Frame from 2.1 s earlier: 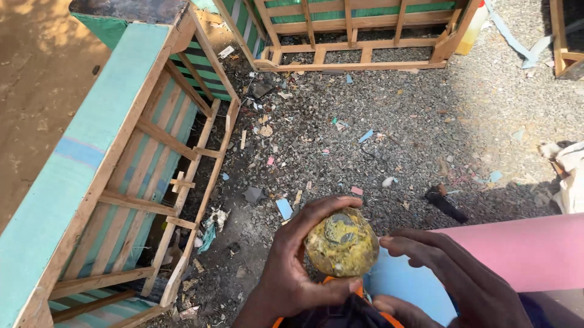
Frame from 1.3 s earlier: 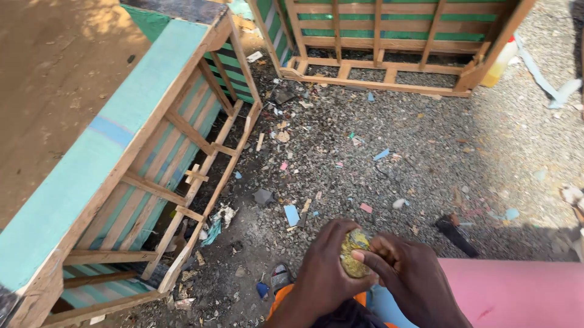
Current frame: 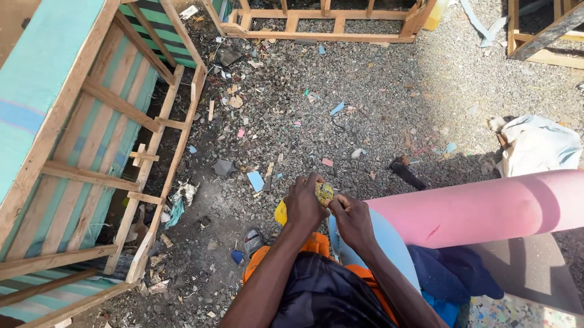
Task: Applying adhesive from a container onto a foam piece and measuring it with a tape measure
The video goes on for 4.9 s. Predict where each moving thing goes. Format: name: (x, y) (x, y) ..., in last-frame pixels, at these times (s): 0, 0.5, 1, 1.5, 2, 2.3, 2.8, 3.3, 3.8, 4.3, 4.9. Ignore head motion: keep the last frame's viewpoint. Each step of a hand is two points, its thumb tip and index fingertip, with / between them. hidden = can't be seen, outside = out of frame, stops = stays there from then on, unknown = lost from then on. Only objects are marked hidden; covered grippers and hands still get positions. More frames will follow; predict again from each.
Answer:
glue-crusted plastic bottle: (315, 199) (283, 190) (291, 197) (305, 205) (304, 209) (307, 208) (278, 214) (292, 196) (300, 196) (300, 195) (306, 193)
small dark bottle cap: (326, 190) (270, 164) (269, 171) (293, 178) (305, 180) (318, 181) (276, 183) (296, 175) (308, 180) (307, 179) (317, 170)
left hand: (323, 206)/(320, 183) (291, 186)/(271, 158) (298, 198)/(280, 162) (317, 211)/(306, 171) (321, 220)/(305, 172) (331, 224)/(310, 174) (295, 229)/(285, 173) (314, 206)/(289, 169) (319, 209)/(298, 178) (312, 210)/(297, 176) (327, 213)/(297, 166)
right hand: (332, 200)/(337, 218) (330, 200)/(333, 200) (362, 179)/(361, 173) (324, 187)/(318, 176) (319, 185)/(319, 182) (332, 184)/(332, 189) (386, 164)/(383, 176) (306, 201)/(305, 187) (309, 209)/(312, 199) (314, 201)/(314, 187) (324, 187)/(323, 187)

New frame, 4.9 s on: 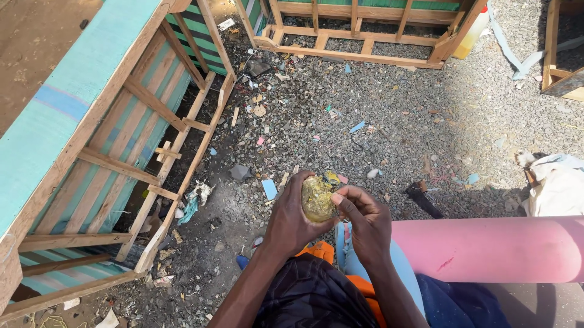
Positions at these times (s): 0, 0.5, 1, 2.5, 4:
glue-crusted plastic bottle: (318, 200) (311, 212) (307, 203) (312, 219) (280, 237)
small dark bottle cap: (331, 179) (328, 187) (331, 182) (330, 204) (309, 223)
left hand: (336, 223)/(312, 174) (334, 228)/(307, 188) (308, 220)/(307, 176) (322, 255)/(316, 191) (287, 268)/(298, 213)
right hand: (336, 198)/(335, 197) (329, 203)/(327, 196) (341, 188)/(341, 191) (332, 189)/(349, 213) (301, 241)/(308, 220)

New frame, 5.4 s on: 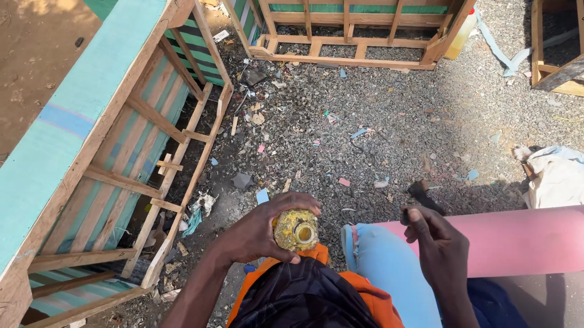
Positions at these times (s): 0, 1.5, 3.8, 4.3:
glue-crusted plastic bottle: (296, 233) (338, 151) (504, 57) (504, 70)
small dark bottle cap: (407, 217) (427, 239) hidden (437, 250)
pale yellow jerrycan: (461, 36) hidden (480, 38) (501, 62)
red screw cap: (472, 11) hidden hidden (525, 51)
left hand: (298, 261)/(317, 213) (347, 164)/(335, 131) (458, 55)/(451, 52) (474, 76)/(465, 76)
right hand: (412, 213)/(406, 209) (426, 223)/(422, 229) (513, 45)/(499, 72) (498, 55)/(511, 84)

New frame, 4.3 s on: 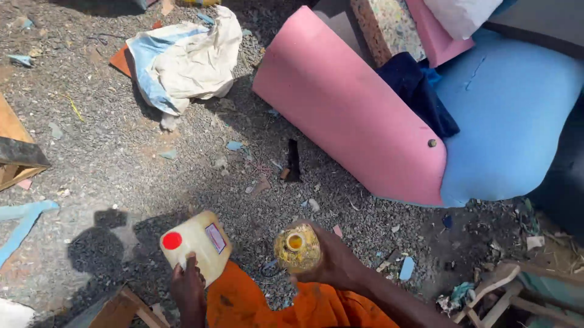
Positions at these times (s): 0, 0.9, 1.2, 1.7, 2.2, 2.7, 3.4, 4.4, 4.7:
glue-crusted plastic bottle: (297, 249) outside outside outside outside outside outside outside outside
pale yellow jerrycan: (199, 248) outside outside outside outside outside outside outside outside
red screw cap: (172, 241) hidden hidden hidden outside outside outside outside outside
left hand: (192, 249)/(199, 258) outside outside outside outside outside outside outside outside
right hand: (293, 277)/(295, 222) outside outside outside outside outside outside outside outside

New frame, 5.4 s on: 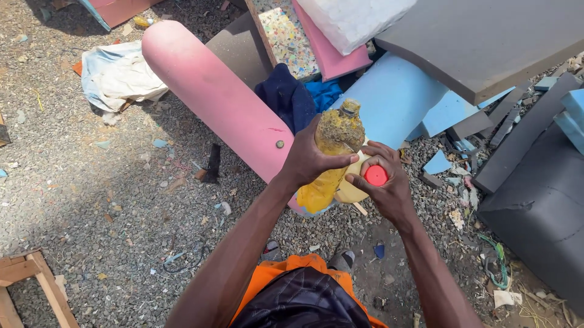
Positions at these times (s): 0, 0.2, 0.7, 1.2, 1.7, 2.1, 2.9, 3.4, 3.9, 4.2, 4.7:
glue-crusted plastic bottle: (332, 153) (337, 153) (354, 145) (361, 130) (368, 132) (366, 142) (375, 154) (379, 152) (377, 156) stops
red screw cap: (376, 175) (383, 174) (399, 172) (399, 154) (402, 154) (401, 164) (409, 173) (416, 172) (417, 172) (416, 170) (421, 168)
left hand: (368, 165)/(332, 112) (374, 162)/(343, 112) (379, 153)/(362, 118) (389, 140)/(366, 108) (402, 142)/(369, 106) (397, 149)/(363, 125) (409, 154)/(375, 130) (415, 153)/(385, 119) (412, 151)/(385, 116) (413, 150)/(382, 119) (411, 146)/(383, 119)
right hand: (347, 177)/(365, 177) (354, 185)/(369, 176) (389, 184)/(396, 160) (390, 161)/(404, 149) (408, 165)/(395, 147) (392, 170)/(405, 158) (393, 176)/(413, 160) (405, 183)/(418, 155) (411, 185)/(408, 158) (402, 177)/(418, 161) (409, 178)/(421, 150)

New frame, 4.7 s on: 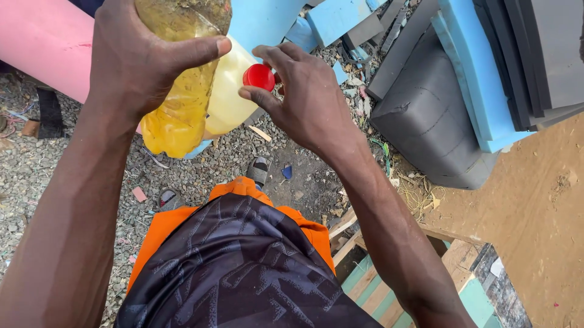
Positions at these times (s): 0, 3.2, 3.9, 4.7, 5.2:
glue-crusted plastic bottle: (181, 68) hidden (145, 69) (151, 75) (132, 68)
red screw cap: (259, 78) (241, 318) (284, 262) (275, 91) (240, 59)
right hand: (243, 94)/(258, 53) (248, 311)/(237, 317) (286, 264)/(285, 259) (270, 95)/(280, 88) (232, 72)/(241, 44)

